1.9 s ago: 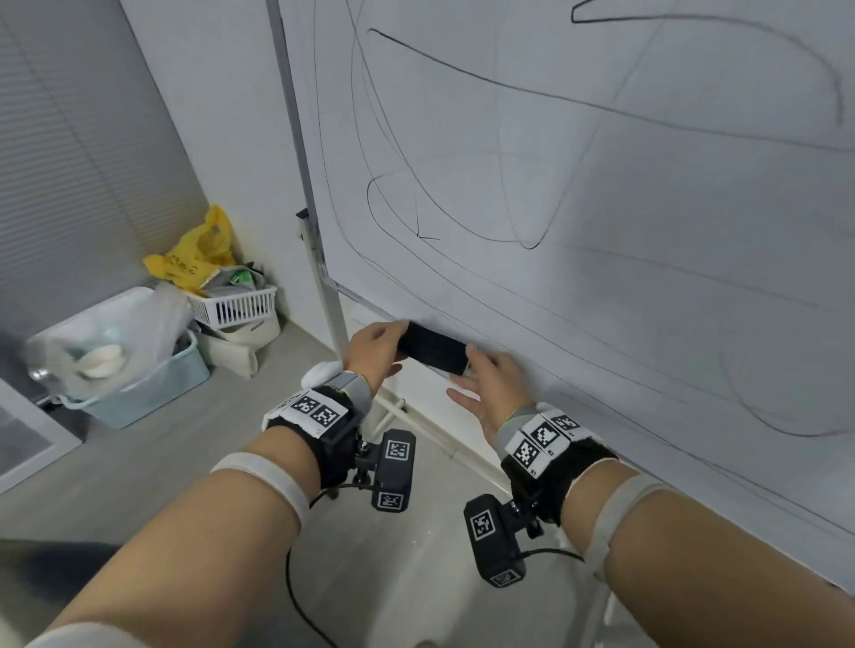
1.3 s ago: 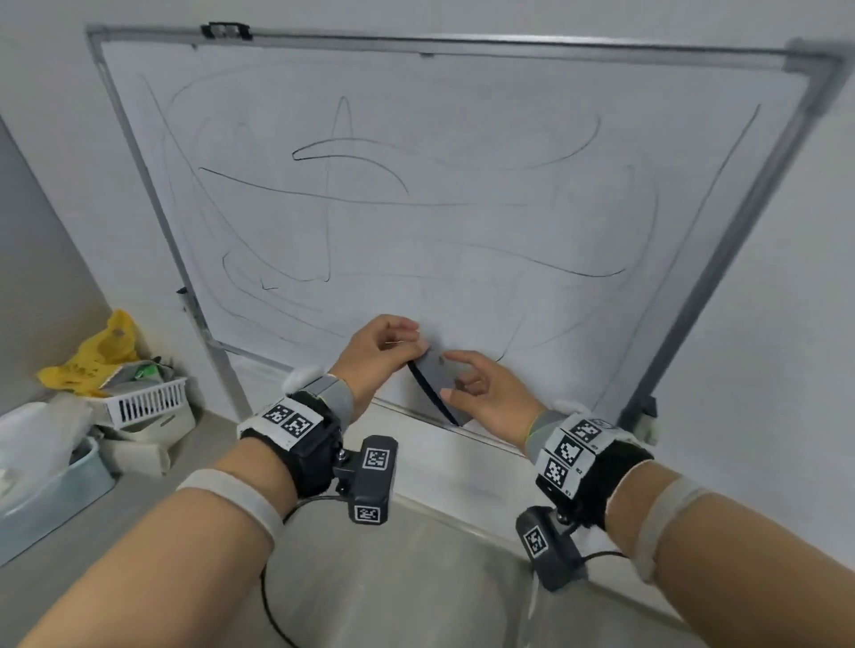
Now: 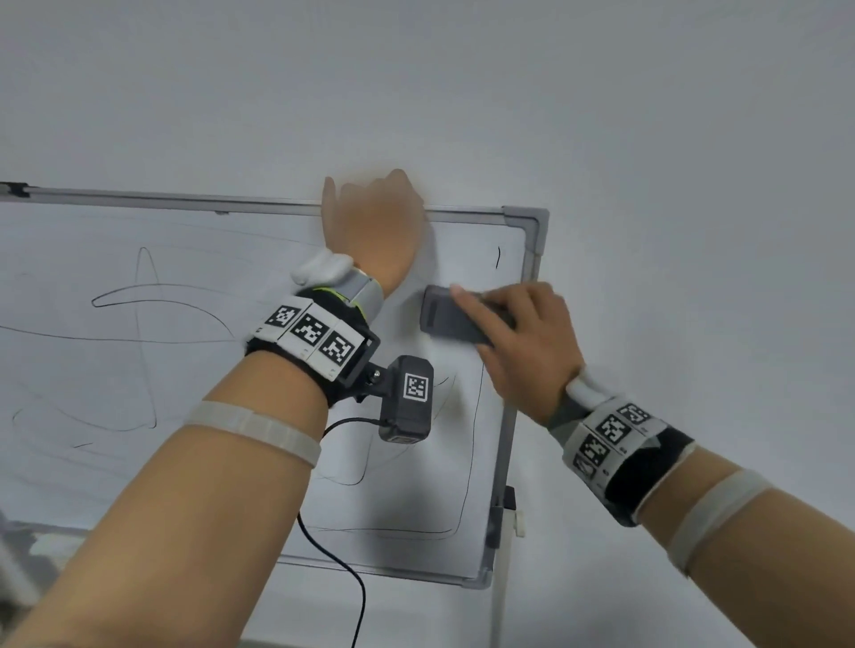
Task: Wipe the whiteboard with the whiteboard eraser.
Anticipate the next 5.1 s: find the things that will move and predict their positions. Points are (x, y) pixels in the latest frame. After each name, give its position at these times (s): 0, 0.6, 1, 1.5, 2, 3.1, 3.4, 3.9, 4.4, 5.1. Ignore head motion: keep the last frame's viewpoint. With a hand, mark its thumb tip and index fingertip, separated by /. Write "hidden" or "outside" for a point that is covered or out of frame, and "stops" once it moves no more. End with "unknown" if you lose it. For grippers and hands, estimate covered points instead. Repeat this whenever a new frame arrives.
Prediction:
dark gray whiteboard eraser: (465, 315) (467, 244) (446, 478) (458, 474) (449, 491) (449, 539) (454, 528) (404, 575) (392, 564) (432, 413)
left hand: (401, 201)/(410, 212) (399, 196)/(403, 211) (392, 222)/(416, 201) (393, 225)/(412, 201) (399, 235)/(415, 198) (427, 524)/(447, 550) (444, 521)/(446, 536) (397, 555)/(388, 585) (376, 550)/(377, 574) (453, 422)/(419, 395)
right hand: (491, 339)/(469, 283) (491, 267)/(460, 211) (474, 483)/(422, 467) (487, 475)/(440, 452) (480, 492)/(433, 475) (468, 558)/(434, 532) (497, 480)/(511, 455) (495, 475)/(502, 486) (493, 474)/(498, 488) (507, 377)/(508, 397)

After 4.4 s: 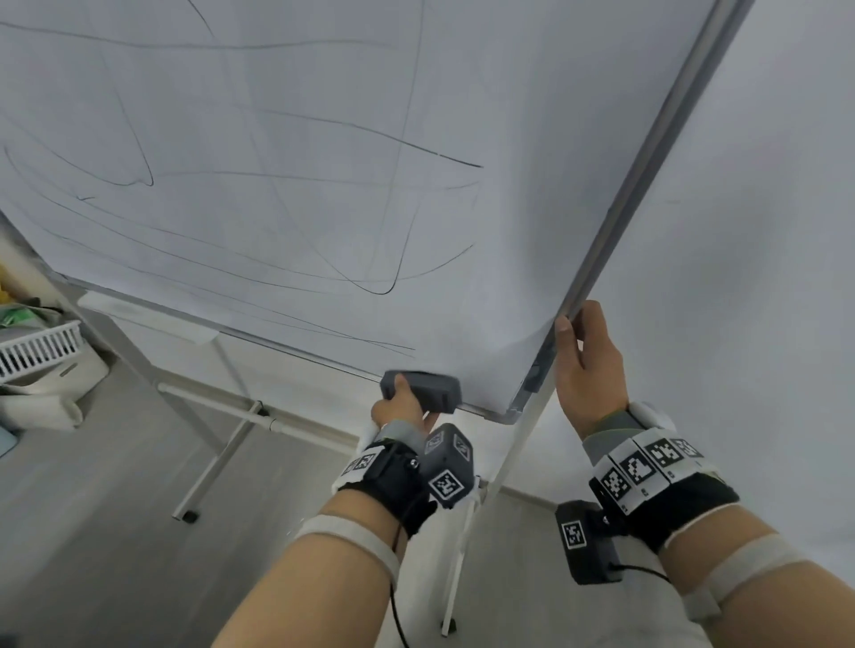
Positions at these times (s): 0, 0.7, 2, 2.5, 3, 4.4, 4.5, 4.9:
dark gray whiteboard eraser: (421, 390) (510, 215) outside outside (509, 148) outside outside outside
left hand: (406, 375)/(404, 396) (539, 232)/(495, 184) outside outside (566, 156)/(497, 123) outside outside outside
right hand: (565, 320)/(568, 337) (648, 173)/(636, 209) outside/(732, 24) outside/(726, 35) outside/(689, 77) outside/(780, 86) outside/(765, 89) outside/(810, 76)

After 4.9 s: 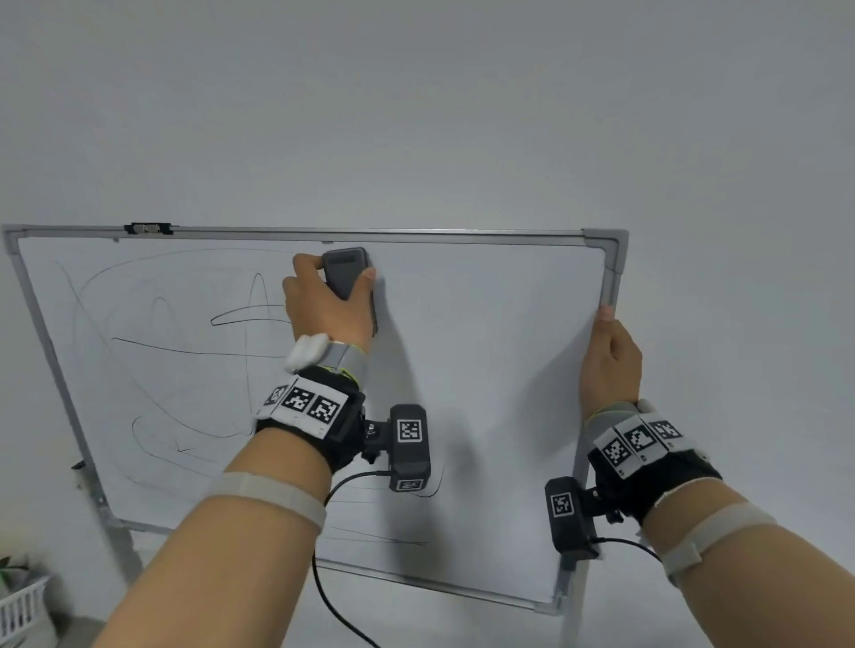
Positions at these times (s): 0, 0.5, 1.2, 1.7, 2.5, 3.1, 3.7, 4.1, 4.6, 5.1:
dark gray whiteboard eraser: (349, 286) (454, 306) (402, 287) (273, 287) (429, 265) (284, 271) (212, 279) (220, 281) (145, 282) (75, 308)
left hand: (372, 267)/(332, 266) (486, 287)/(434, 268) (311, 249)/(310, 228) (219, 219)/(224, 243) (279, 193)/(268, 228) (177, 207)/(206, 229) (75, 216)/(119, 231) (73, 220)/(118, 232) (65, 219)/(108, 226) outside/(8, 219)
right hand: (608, 310)/(598, 352) (640, 306)/(674, 301) (388, 306)/(425, 259) (277, 310)/(259, 261) (416, 278)/(450, 229) (280, 290)/(277, 237) (209, 299)/(199, 254) (216, 295)/(213, 253) (156, 309)/(135, 257) (111, 332)/(48, 294)

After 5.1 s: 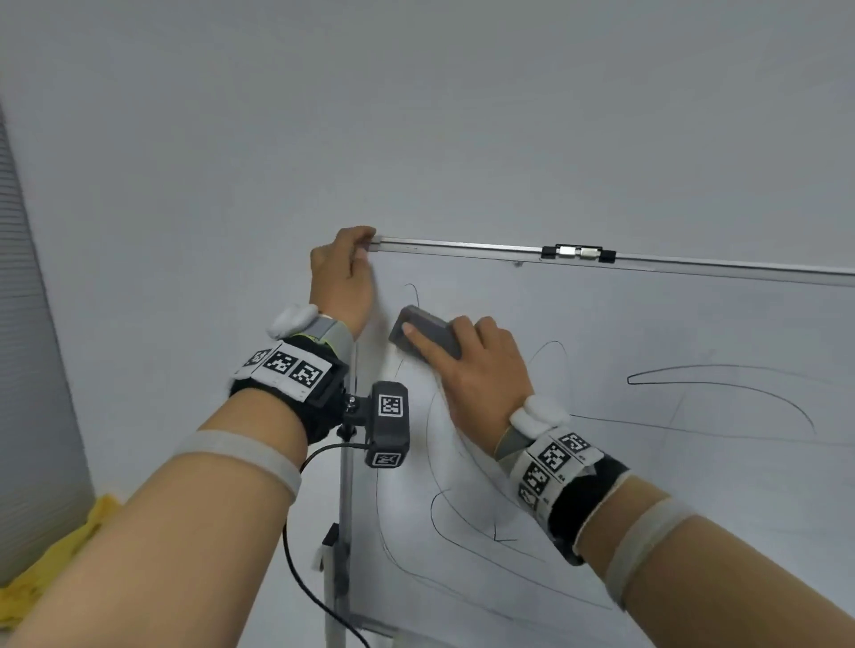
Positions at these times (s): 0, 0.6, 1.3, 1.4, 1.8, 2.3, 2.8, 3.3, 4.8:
dark gray whiteboard eraser: (434, 339) (403, 303) (384, 442) (383, 396) (376, 532) (383, 540) (442, 607) (469, 559) (464, 444)
left hand: (355, 249)/(375, 229) (345, 318)/(352, 340) (344, 418)/(358, 427) (343, 440)/(358, 447) (338, 504)/(350, 501) (338, 507)/(354, 502) (334, 484)/(340, 486) (336, 455)/(351, 471) (341, 394)/(348, 401)
right hand: (459, 372)/(418, 320) (434, 332)/(387, 292) (416, 463)/(360, 441) (412, 419)/(366, 384) (405, 547)/(361, 532) (410, 549)/(374, 545) (463, 606)/(440, 616) (508, 569)/(460, 570) (501, 474)/(449, 437)

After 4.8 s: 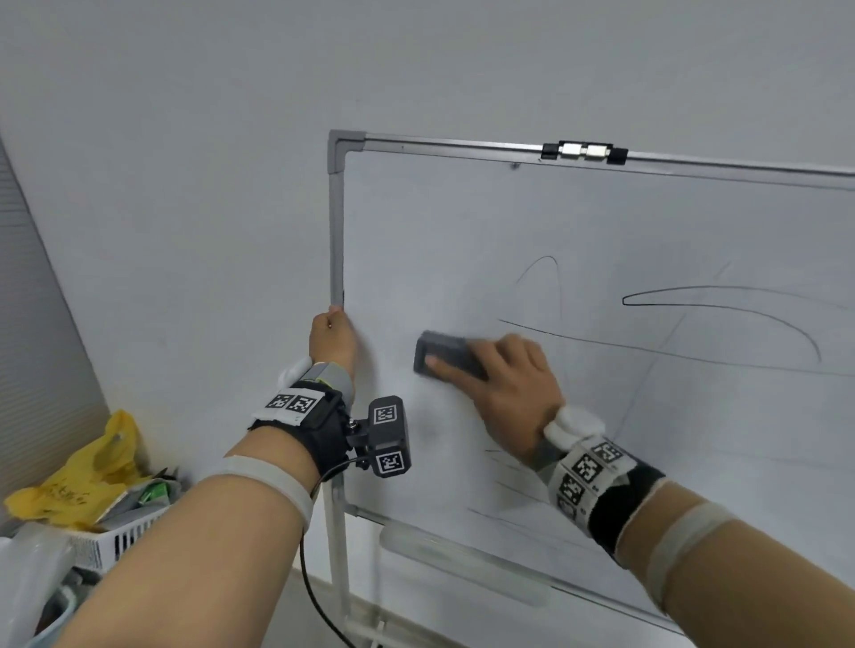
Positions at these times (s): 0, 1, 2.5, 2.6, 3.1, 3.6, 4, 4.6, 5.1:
dark gray whiteboard eraser: (454, 358) (611, 216) (683, 340) (683, 358) (744, 370) (805, 405) outside outside outside
left hand: (329, 307)/(338, 316) (496, 155)/(495, 144) (693, 146)/(648, 170) (716, 148)/(660, 176) (722, 144)/(644, 182) (853, 170)/(802, 184) outside outside (720, 480)/(703, 481)
right hand: (491, 388)/(439, 351) (624, 252)/(604, 194) (685, 361)/(689, 315) (687, 388)/(671, 341) (752, 404)/(754, 347) (802, 428)/(798, 397) outside outside outside

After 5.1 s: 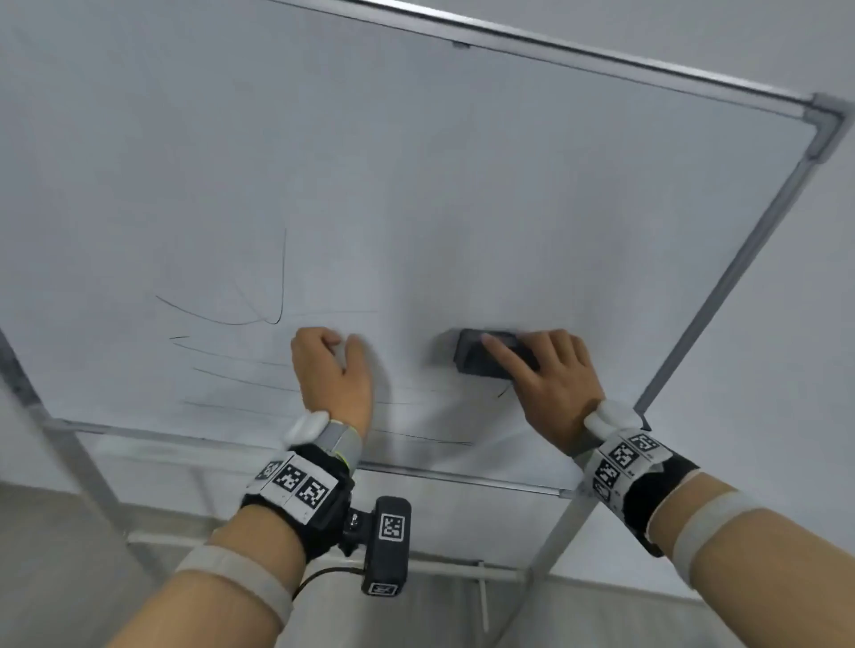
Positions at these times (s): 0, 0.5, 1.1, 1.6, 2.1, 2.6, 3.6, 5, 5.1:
dark gray whiteboard eraser: (497, 354) (486, 377) (468, 463) (434, 452) (415, 412) (442, 449) (376, 466) (283, 436) (286, 443)
left hand: (350, 333)/(338, 336) (415, 458)/(436, 459) (387, 470)/(429, 464) (360, 461)/(405, 457) (353, 466)/(408, 463) (355, 467)/(408, 463) (288, 467)/(342, 463) (198, 456)/(273, 439) (195, 456)/(270, 446)
right hand: (531, 375)/(494, 329) (520, 379)/(476, 377) (485, 463)/(469, 471) (470, 455)/(432, 463) (451, 414)/(406, 417) (476, 448)/(428, 453) (392, 462)/(375, 470) (308, 439)/(279, 444) (312, 445)/(282, 454)

